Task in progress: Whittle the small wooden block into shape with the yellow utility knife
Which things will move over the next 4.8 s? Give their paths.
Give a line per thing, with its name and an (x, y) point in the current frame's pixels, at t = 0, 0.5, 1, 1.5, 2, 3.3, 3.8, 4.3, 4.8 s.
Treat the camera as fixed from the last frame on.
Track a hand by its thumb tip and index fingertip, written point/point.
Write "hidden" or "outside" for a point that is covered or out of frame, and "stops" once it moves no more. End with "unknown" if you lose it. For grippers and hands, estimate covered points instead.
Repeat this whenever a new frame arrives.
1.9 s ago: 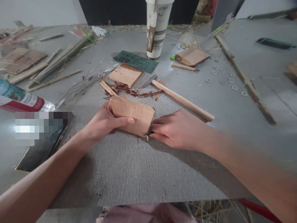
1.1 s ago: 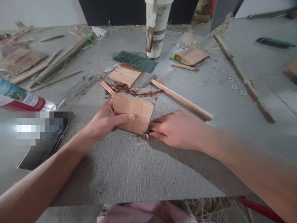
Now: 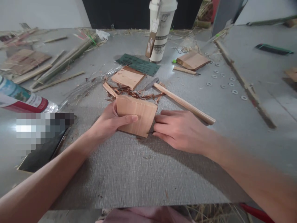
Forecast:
small wooden block: (136, 116) (136, 116) (136, 115) (137, 115) (128, 108) (133, 130) (131, 134) (145, 127) (146, 129)
yellow and black utility knife: (153, 132) (152, 134) (198, 127) (153, 135) (151, 138) (170, 159) (177, 146) (169, 130) (170, 131)
left hand: (138, 119)/(136, 104) (138, 119)/(137, 104) (138, 118)/(136, 104) (138, 118)/(136, 105) (129, 104)/(127, 96) (130, 115)/(134, 114) (121, 104)/(128, 113) (135, 121)/(143, 99) (142, 132)/(146, 98)
right hand: (154, 133)/(161, 134) (152, 135)/(157, 136) (153, 137)/(154, 137) (154, 135)/(159, 135) (156, 138)/(159, 137) (157, 156)/(142, 144) (160, 141)/(156, 136) (161, 129)/(161, 127) (160, 131)/(161, 128)

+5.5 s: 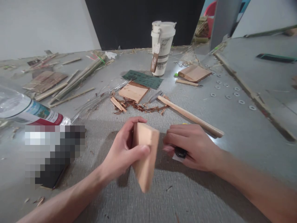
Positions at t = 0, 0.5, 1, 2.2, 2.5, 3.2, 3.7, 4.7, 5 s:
small wooden block: (145, 155) (142, 153) (147, 155) (144, 148) (138, 139) (150, 140) (143, 140) (143, 141) (144, 145)
yellow and black utility knife: (181, 152) (178, 157) (184, 168) (183, 149) (183, 137) (182, 136) (165, 145) (161, 145) (161, 137)
left hand: (151, 144)/(144, 124) (145, 131)/(138, 123) (148, 145)/(139, 122) (152, 153)/(152, 142) (144, 140)/(144, 132) (156, 140)/(144, 142) (157, 147)/(139, 145) (163, 153)/(139, 145) (156, 145)/(143, 142)
right hand: (165, 147)/(169, 150) (163, 154)/(169, 154) (162, 180)/(170, 162) (166, 147)/(161, 141) (167, 137)/(165, 132) (180, 140)/(177, 138) (165, 149)/(165, 149) (163, 147)/(163, 151) (165, 142)/(163, 144)

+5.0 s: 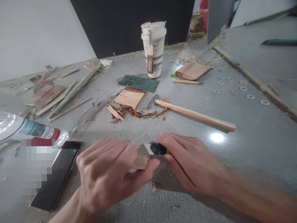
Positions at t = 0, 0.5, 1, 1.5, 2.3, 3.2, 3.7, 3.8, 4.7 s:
yellow and black utility knife: (159, 149) (159, 165) (159, 165) (166, 147) (160, 169) (160, 167) (160, 165) (160, 164) (159, 161)
left hand: (153, 160)/(137, 158) (167, 173)/(131, 167) (165, 171)/(133, 165) (164, 172)/(129, 169) (163, 170)/(131, 168) (161, 168)/(133, 167) (165, 172)/(133, 167) (165, 171)/(133, 167) (159, 163)/(131, 165)
right hand: (163, 156)/(162, 157) (163, 171)/(159, 169) (162, 168)/(160, 166) (168, 153)/(166, 153) (163, 174)/(160, 169) (162, 175)/(160, 170) (163, 172)/(162, 168) (162, 171)/(162, 168) (159, 167)/(162, 167)

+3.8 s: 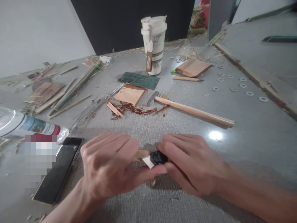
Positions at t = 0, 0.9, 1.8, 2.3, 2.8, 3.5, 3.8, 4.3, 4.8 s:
yellow and black utility knife: (160, 158) (159, 155) (160, 153) (163, 154) (160, 163) (160, 160) (160, 159) (171, 143) (161, 166)
left hand: (165, 164)/(134, 160) (159, 156)/(132, 159) (160, 153)/(130, 160) (165, 163)/(132, 161) (162, 163)/(133, 162) (164, 162)/(133, 161) (163, 161)/(133, 160) (166, 166)/(131, 163) (165, 169)/(132, 165)
right hand: (162, 164)/(162, 161) (159, 161)/(162, 161) (161, 160)/(163, 159) (165, 160)/(165, 161) (163, 168)/(160, 164) (161, 167)/(159, 163) (163, 168)/(161, 162) (172, 149)/(168, 146) (163, 171)/(160, 165)

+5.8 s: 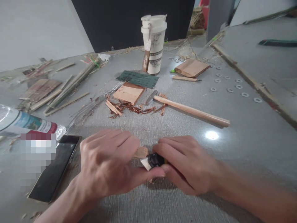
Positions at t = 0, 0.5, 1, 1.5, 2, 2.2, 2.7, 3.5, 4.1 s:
small wooden block: (140, 152) (140, 152) (138, 151) (139, 156) (138, 155) (138, 155) (139, 157) (139, 158) (139, 162)
yellow and black utility knife: (157, 160) (157, 159) (158, 154) (171, 138) (160, 157) (160, 158) (159, 159) (159, 157) (163, 139)
left hand: (163, 166)/(132, 160) (160, 160)/(132, 159) (160, 156)/(128, 160) (161, 160)/(129, 161) (160, 160)/(130, 162) (160, 161)/(130, 163) (162, 160)/(132, 163) (159, 157)/(132, 165) (154, 153)/(130, 164)
right hand: (159, 169)/(156, 163) (159, 168)/(157, 162) (160, 161)/(161, 159) (171, 143)/(169, 143) (162, 163)/(168, 162) (162, 163)/(167, 163) (162, 166)/(166, 165) (161, 163)/(163, 160) (164, 146)/(164, 145)

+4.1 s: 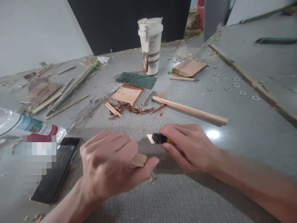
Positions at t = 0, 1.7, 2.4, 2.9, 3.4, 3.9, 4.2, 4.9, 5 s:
small wooden block: (138, 161) (136, 145) (144, 148) (137, 142) (137, 140) (137, 145) (137, 142) stops
yellow and black utility knife: (161, 139) (172, 162) (178, 130) (159, 143) (156, 146) (158, 138) (157, 144) stops
left hand: (153, 153)/(129, 164) (110, 126)/(122, 131) (151, 150)/(136, 150) (144, 145)/(134, 147) (154, 147)/(133, 147) (152, 140)/(133, 145) (159, 149)/(133, 146) (155, 143)/(133, 146) (154, 141)/(133, 146)
right hand: (162, 145)/(163, 144) (160, 160)/(164, 159) (170, 135)/(173, 132) (157, 150)/(159, 145) (158, 153)/(160, 152) (159, 145)/(162, 145) (159, 150)/(161, 150) (157, 151)/(158, 149) (157, 148)/(160, 147)

